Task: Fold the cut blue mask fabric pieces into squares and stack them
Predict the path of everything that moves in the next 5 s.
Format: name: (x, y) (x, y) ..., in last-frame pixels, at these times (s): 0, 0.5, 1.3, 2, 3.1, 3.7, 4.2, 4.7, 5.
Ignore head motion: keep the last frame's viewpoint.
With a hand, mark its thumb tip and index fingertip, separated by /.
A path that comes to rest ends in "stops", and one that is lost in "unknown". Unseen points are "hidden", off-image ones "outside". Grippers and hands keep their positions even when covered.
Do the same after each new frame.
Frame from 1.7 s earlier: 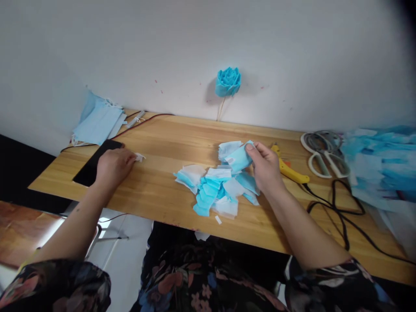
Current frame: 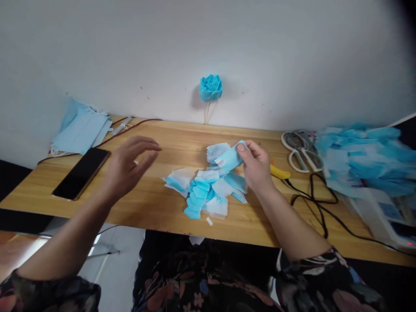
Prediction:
blue and white mask fabric piece: (231, 158) (234, 152) (228, 139) (235, 138) (232, 133) (235, 137) (230, 139) (223, 146) (222, 145)
left hand: (155, 151)/(159, 153) (235, 147)/(228, 151) (223, 132)/(216, 135) (221, 130)/(224, 134) (231, 139)/(233, 136) (224, 141)/(226, 128) (212, 146)/(216, 128) (202, 145)/(206, 135) (202, 144)/(206, 134)
right hand: (237, 144)/(232, 151) (243, 140)/(235, 143) (239, 143)/(228, 139) (238, 142)/(237, 143) (243, 141)/(244, 142) (248, 137)/(248, 139) (240, 133)/(241, 136) (227, 138)/(231, 140) (227, 138)/(230, 140)

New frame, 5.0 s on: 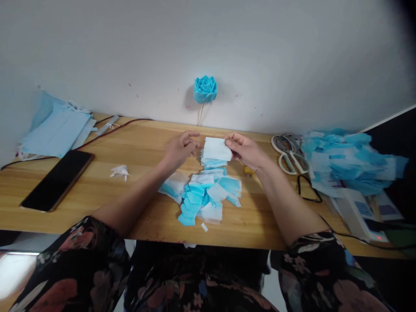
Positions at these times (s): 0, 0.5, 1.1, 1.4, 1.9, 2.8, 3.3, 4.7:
left hand: (195, 146)/(200, 137) (203, 148)/(211, 143) (207, 161)/(217, 162) (206, 162)/(219, 156) (206, 154)/(219, 143) (218, 159)/(226, 155) (203, 240)/(201, 223) unknown
right hand: (222, 142)/(224, 143) (219, 145)/(217, 145) (221, 144)/(216, 144) (234, 150)/(227, 146) (230, 191)/(226, 179) (228, 217)/(219, 209) (240, 217)/(228, 207) (241, 192)/(234, 178)

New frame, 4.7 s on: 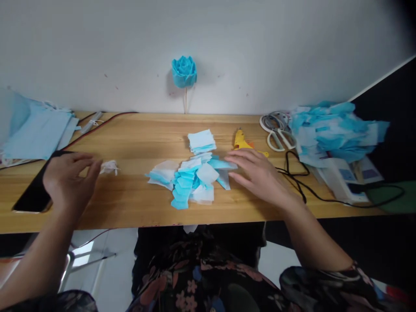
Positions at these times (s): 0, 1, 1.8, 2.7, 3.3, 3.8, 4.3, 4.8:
blue and white mask fabric piece: (223, 164) (235, 147) (202, 138) (208, 143) (207, 148) (205, 137) (204, 141) (200, 135)
right hand: (230, 171)/(222, 160) (240, 144)/(236, 146) (210, 140)/(207, 120) (216, 134)/(214, 139) (209, 140)/(206, 137) (208, 142)/(207, 126) (206, 146)/(200, 129) (209, 140)/(209, 124)

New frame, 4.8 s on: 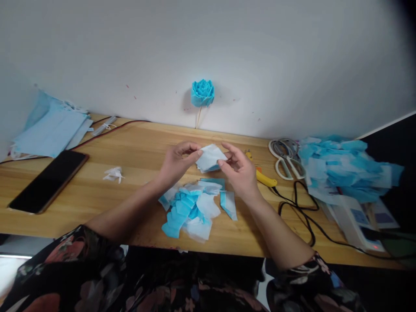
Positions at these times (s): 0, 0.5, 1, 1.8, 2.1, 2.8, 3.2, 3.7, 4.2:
blue and white mask fabric piece: (211, 157) (211, 157) (211, 154) (219, 150) (215, 154) (213, 156) stops
left hand: (203, 152)/(201, 154) (199, 153)/(204, 152) (199, 153)/(202, 151) (211, 139)/(208, 141) (207, 144)/(205, 146) (206, 147)/(205, 150) (205, 149)/(206, 151) (202, 144)/(205, 143) (197, 140)/(200, 137)
right hand: (218, 161)/(220, 145) (222, 161)/(219, 153) (224, 165)/(211, 167) (224, 154)/(224, 141) (221, 160)/(220, 144) (219, 164)/(218, 147) (229, 156)/(226, 145) (220, 165)/(208, 162) (229, 155)/(222, 149)

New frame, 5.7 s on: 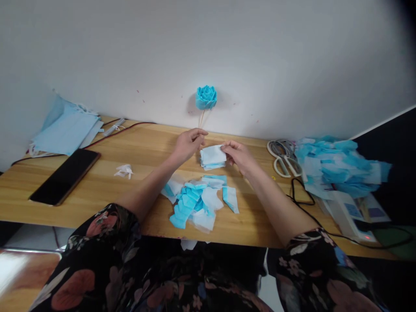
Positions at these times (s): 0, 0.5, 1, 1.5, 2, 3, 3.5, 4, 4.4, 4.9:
blue and white mask fabric piece: (230, 198) (230, 198) (230, 198) (230, 198) (230, 198) (217, 149) (223, 144) (220, 149) (225, 150) (224, 149)
left hand: (201, 138)/(207, 136) (199, 138)/(205, 136) (200, 137)/(206, 135) (213, 151)/(220, 151) (210, 148)/(221, 136) (213, 147)/(217, 128) (216, 143)/(216, 128) (217, 150)/(220, 135) (226, 153)/(225, 133) (214, 142)/(215, 131)
right hand: (220, 147)/(222, 149) (225, 143)/(227, 146) (220, 147)/(222, 148) (227, 148)/(223, 141) (232, 190)/(232, 189) (229, 142)/(224, 138) (229, 146)/(227, 148) (230, 146)/(227, 147) (232, 144)/(229, 146) (229, 145)/(232, 136)

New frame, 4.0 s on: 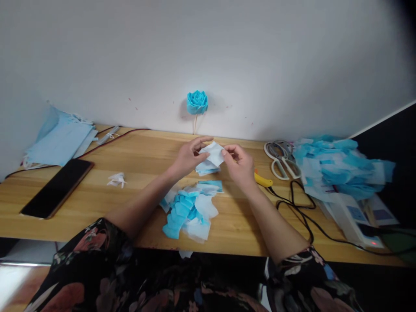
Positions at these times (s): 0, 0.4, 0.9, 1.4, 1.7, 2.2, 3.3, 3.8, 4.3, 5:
blue and white mask fabric piece: (213, 154) (218, 155) (217, 153) (214, 152) (212, 155) (210, 161) stops
left hand: (210, 155)/(213, 140) (218, 159)/(218, 138) (206, 147)/(207, 136) (202, 146)/(205, 134) (198, 151)/(204, 141) (203, 151)/(209, 149) (201, 158)/(205, 157) (202, 161)/(205, 159) (201, 155)/(204, 154) (209, 195)/(214, 193)
right hand: (223, 151)/(220, 152) (225, 149)/(222, 150) (222, 150)/(225, 140) (222, 150)/(225, 141) (218, 154)/(221, 143) (214, 157)/(217, 143) (214, 163)/(211, 159) (217, 160)/(212, 158) (228, 149)/(222, 145) (219, 155)/(223, 167)

